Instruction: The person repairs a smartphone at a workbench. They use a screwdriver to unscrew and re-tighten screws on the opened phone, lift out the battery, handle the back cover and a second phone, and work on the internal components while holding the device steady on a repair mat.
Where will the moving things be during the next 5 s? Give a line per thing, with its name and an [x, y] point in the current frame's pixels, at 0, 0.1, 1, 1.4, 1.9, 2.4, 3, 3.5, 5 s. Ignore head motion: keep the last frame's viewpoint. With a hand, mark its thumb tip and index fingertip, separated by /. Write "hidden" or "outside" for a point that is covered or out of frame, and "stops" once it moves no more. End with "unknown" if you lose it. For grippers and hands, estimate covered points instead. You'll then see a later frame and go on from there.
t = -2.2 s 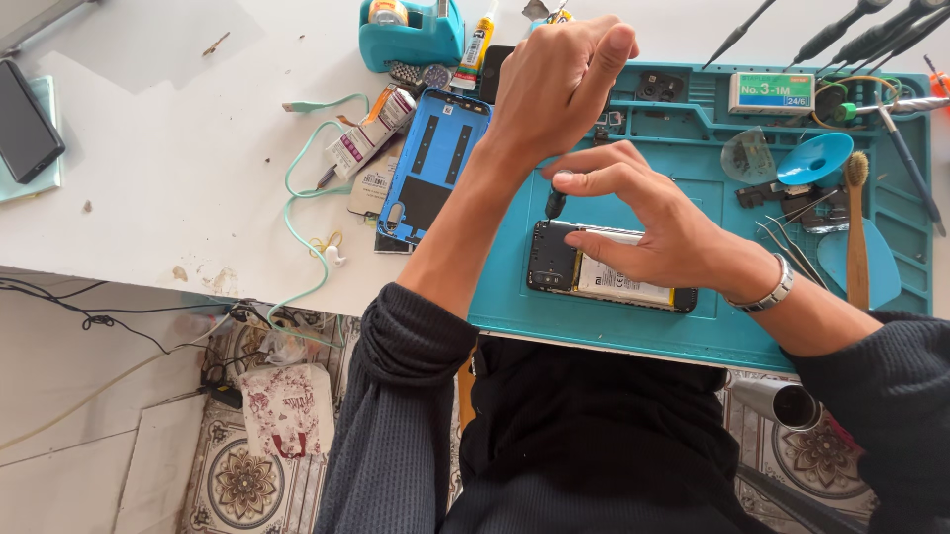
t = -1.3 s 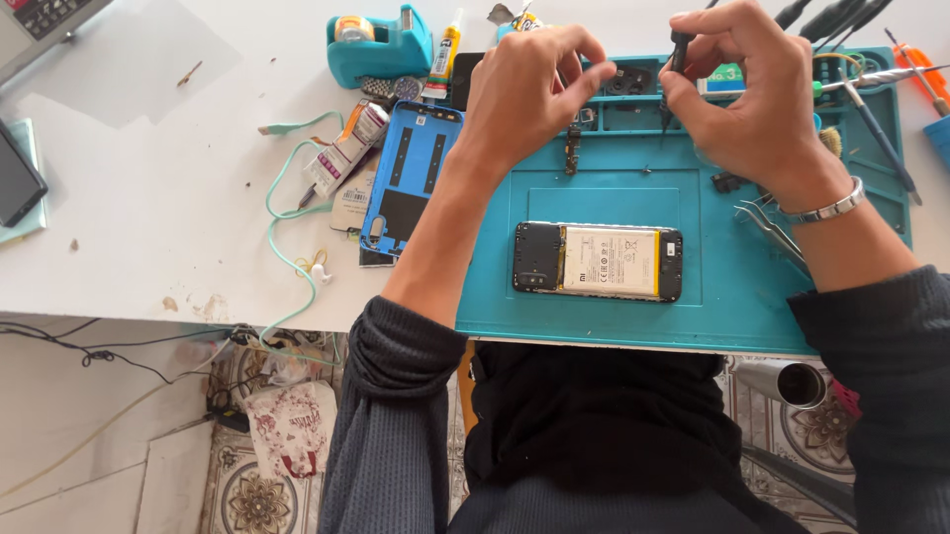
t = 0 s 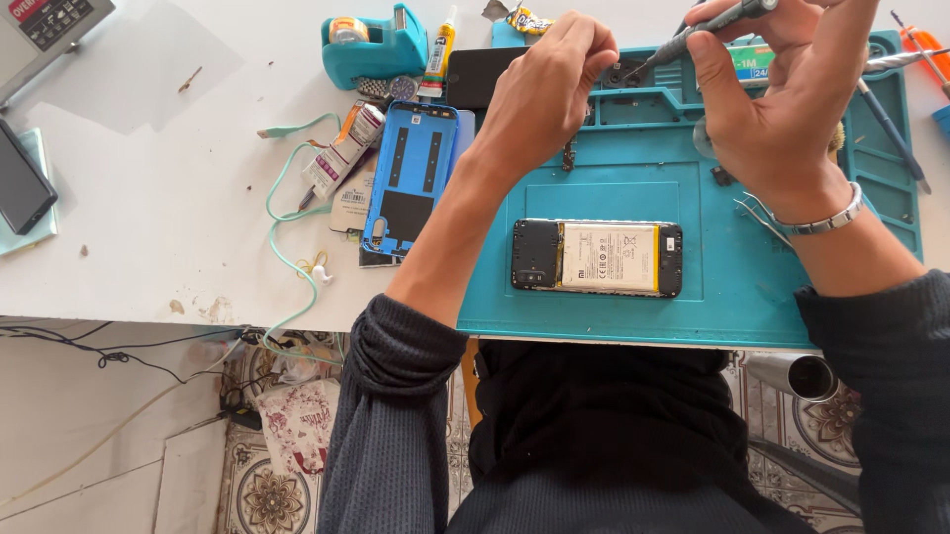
grey precision screwdriver: [698, 33] [691, 37] [691, 40] [698, 35] [699, 37] [566, 210] [557, 210] hidden [560, 204]
left hand: [611, 51]/[602, 51] [606, 48]/[595, 50] [610, 44]/[605, 57] [601, 34]/[604, 61] [608, 46]/[608, 66] [529, 15]/[603, 57] [532, 21]/[603, 62] [629, 97]/[616, 94] [619, 152]/[637, 142]
right hand: [709, 51]/outside [702, 60]/outside [695, 60]/[769, 25] [707, 53]/[787, 27] [705, 55]/[782, 19] [565, 214]/[573, 185] [555, 221]/[556, 194] [561, 276]/[531, 237] [563, 230]/[572, 205]

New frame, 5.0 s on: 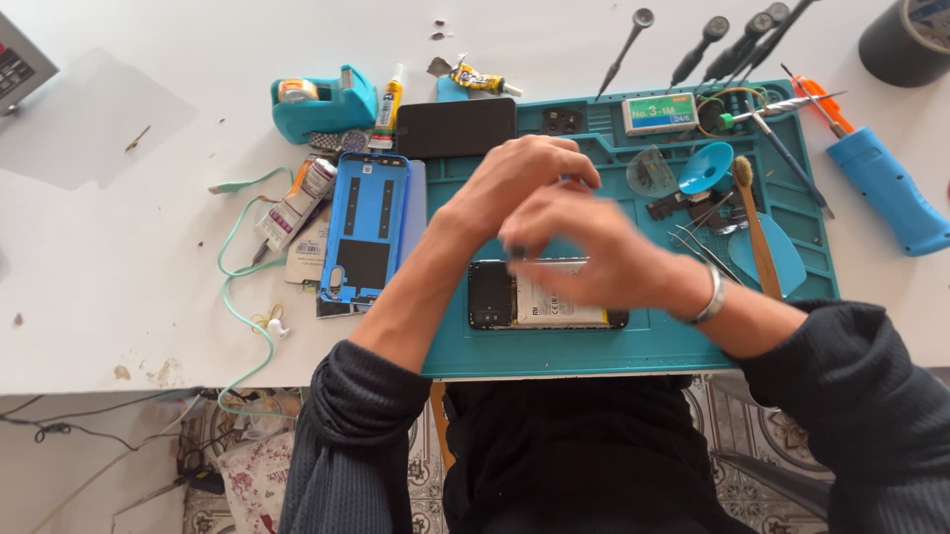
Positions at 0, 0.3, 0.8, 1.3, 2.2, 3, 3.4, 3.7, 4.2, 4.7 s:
grey precision screwdriver: [517, 249] [670, 51] [649, 64] [650, 67] [599, 104] [598, 105] [595, 107] [592, 109] [593, 107] [607, 106]
left hand: [572, 193]/[587, 183] [588, 204]/[585, 197] [606, 212]/[602, 198] [606, 156]/[586, 150] [532, 85]/[531, 92] [531, 85]/[534, 93] [532, 78]/[537, 91] [529, 86]/[536, 92] [526, 83]/[538, 101] [520, 79]/[543, 105]
right hand: [522, 273]/[528, 251] [666, 67]/[729, 20] [651, 84]/[703, 29] [650, 87]/[713, 42] [623, 122]/[646, 106] [628, 130]/[656, 108] [624, 129]/[654, 108] [618, 127]/[652, 111] [617, 117]/[664, 112] [624, 119]/[679, 104]

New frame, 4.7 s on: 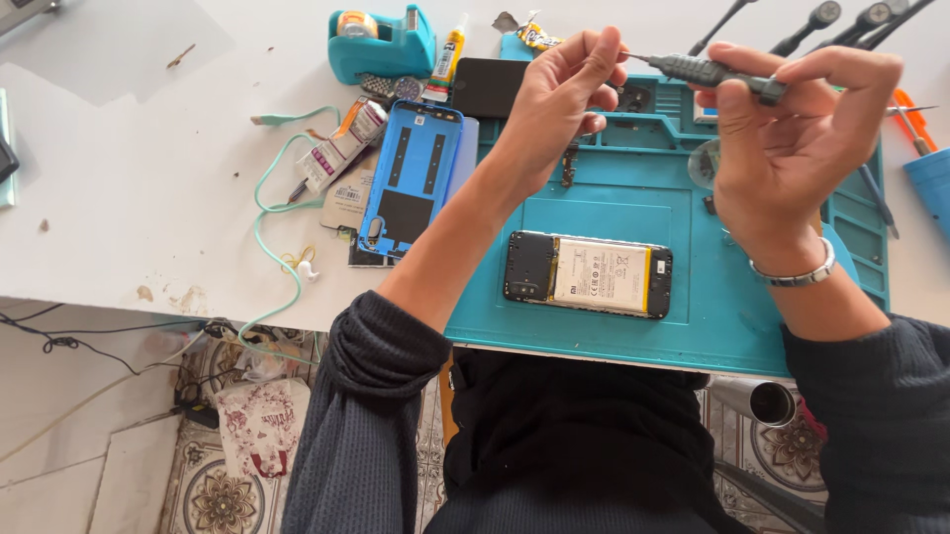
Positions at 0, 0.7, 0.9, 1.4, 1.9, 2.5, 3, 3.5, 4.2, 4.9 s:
grey precision screwdriver: [708, 74] [746, 83] [704, 115] [513, 246] [481, 262] [515, 254] [524, 258] [540, 250] [554, 238] [550, 254]
left hand: [609, 37]/[623, 71] [584, 28]/[668, 68] [549, 12]/[627, 51] [539, 19]/[608, 46] [537, 19]/[612, 44] [531, 17]/[608, 50] [537, 21]/[611, 54] [533, 17]/[609, 53] [530, 12]/[596, 53] outside/[580, 25]
right hand: [725, 90]/[792, 81] [735, 84]/[761, 68] [687, 124]/[737, 87] [537, 251]/[561, 212] [522, 274]/[521, 234] [535, 279]/[529, 233] [540, 281]/[526, 235] [538, 268]/[541, 231] [542, 268]/[545, 221] [543, 272]/[538, 233]

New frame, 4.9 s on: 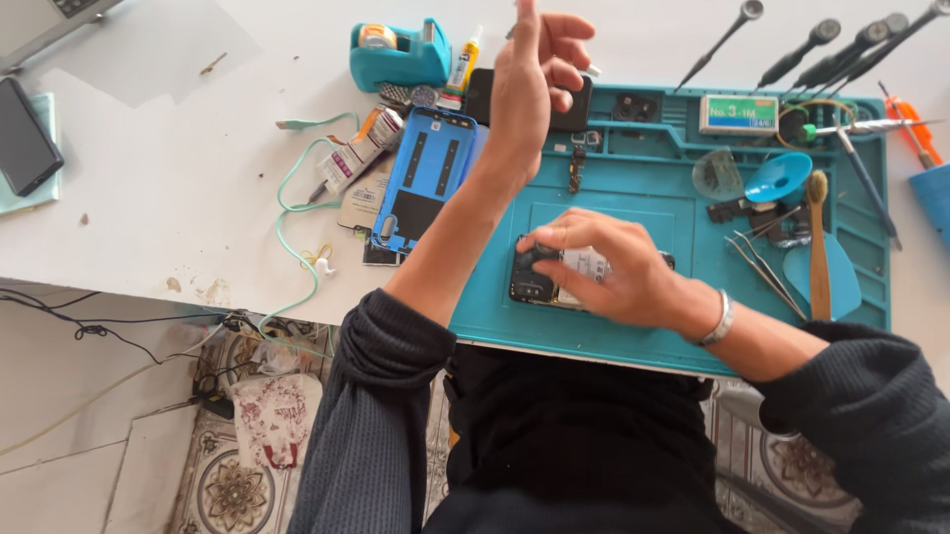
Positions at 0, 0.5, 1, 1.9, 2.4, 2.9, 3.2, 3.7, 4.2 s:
grey precision screwdriver: [540, 252] [590, 180] [613, 183] stops
opened smartphone with white battery: [589, 274] [589, 274] [589, 274] [591, 258] [591, 224] [605, 212] [643, 134] [687, 127] [623, 144]
blue phone back cover: [425, 179] [425, 179] [406, 146] [514, 90] [506, 106] [508, 92] [533, 126] [534, 143] [545, 158]
left hand: [521, 8]/[584, 40] [461, 169]/[380, 155] [411, 194]/[340, 136] [466, 38]/outside [470, 51]/[486, 1] [469, 48]/[486, 7] [491, 67]/[507, 11] [501, 82]/[528, 28] [521, 88]/[549, 57]
right hand: [542, 272]/[537, 235] [631, 203]/[589, 169] [592, 274]/[596, 213] [622, 279]/[599, 246] [608, 245]/[622, 196] [625, 230]/[637, 204] [660, 141]/[646, 150] [734, 157]/[650, 172] [608, 166]/[603, 145]

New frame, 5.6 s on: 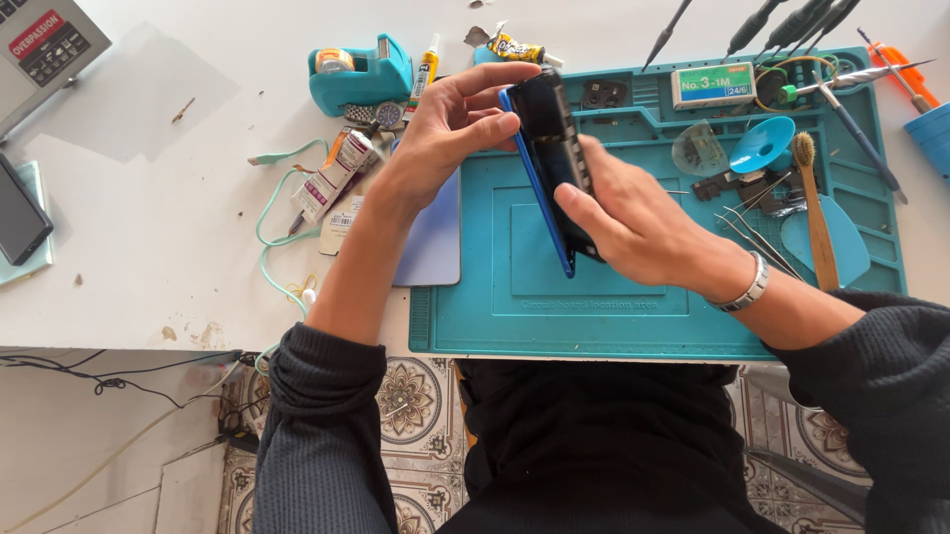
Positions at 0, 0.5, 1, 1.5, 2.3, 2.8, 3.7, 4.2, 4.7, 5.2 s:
opened smartphone with white battery: [558, 160] [556, 167] [579, 146] [548, 73] [572, 55] [561, 80] [514, 101] [503, 99] [567, 74] [571, 68]
blue phone back cover: [537, 181] [544, 174] [570, 149] [548, 68] [571, 52] [561, 79] [514, 99] [503, 98] [567, 72] [571, 66]
left hand: [516, 126]/[534, 71] [525, 118]/[530, 80] [505, 97]/[528, 75] [445, 59]/[463, 53] [448, 58]/[488, 66] [439, 49]/[484, 37] [411, 46]/[449, 67] [404, 50]/[440, 71] [470, 60]/[494, 33] [505, 116]/[459, 3]
right hand: [563, 191]/[562, 161] [543, 210]/[546, 164] [589, 213]/[543, 160] [583, 156]/[607, 86] [626, 110]/[661, 23] [640, 93]/[631, 54] [614, 134]/[596, 120] [597, 149]/[582, 136] [629, 103]/[624, 90] [628, 103]/[617, 84]

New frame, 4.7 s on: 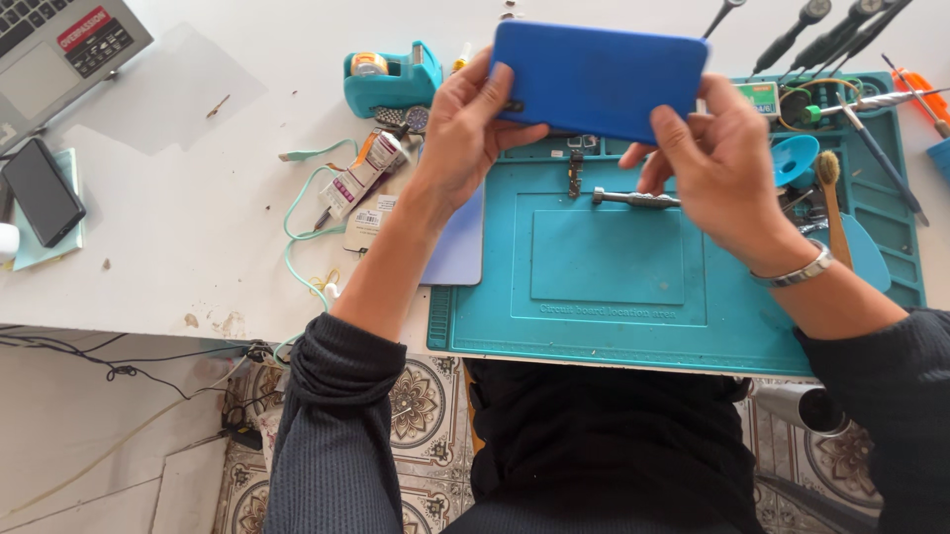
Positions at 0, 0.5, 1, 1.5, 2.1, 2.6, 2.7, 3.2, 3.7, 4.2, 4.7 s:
opened smartphone with white battery: [598, 82] [603, 76] [591, 101] [576, 135] [572, 166] [566, 182] [567, 178] [562, 179] [559, 166] [556, 162] [548, 163]
blue phone back cover: [598, 80] [603, 74] [591, 99] [576, 134] [568, 166] [563, 182] [564, 178] [559, 178] [556, 166] [551, 163] [545, 165]
left hand: [505, 65]/[528, 41] [536, 119]/[498, 11] [518, 77]/[524, 52] [493, 59]/[528, 73] [523, 103]/[547, 122] [550, 146]/[557, 161] [549, 139]/[557, 156] [588, 196]/[545, 161] [556, 124]/[526, 116] [547, 125]/[520, 117] [540, 134]/[518, 122]
right hand: [658, 111]/[653, 99] [658, 111]/[647, 92] [665, 102]/[640, 117] [662, 127]/[651, 179] [578, 217]/[619, 229] [569, 216]/[614, 231] [572, 215]/[615, 229] [569, 218]/[614, 232] [574, 223]/[622, 231] [574, 214]/[616, 228] [564, 237]/[617, 234]

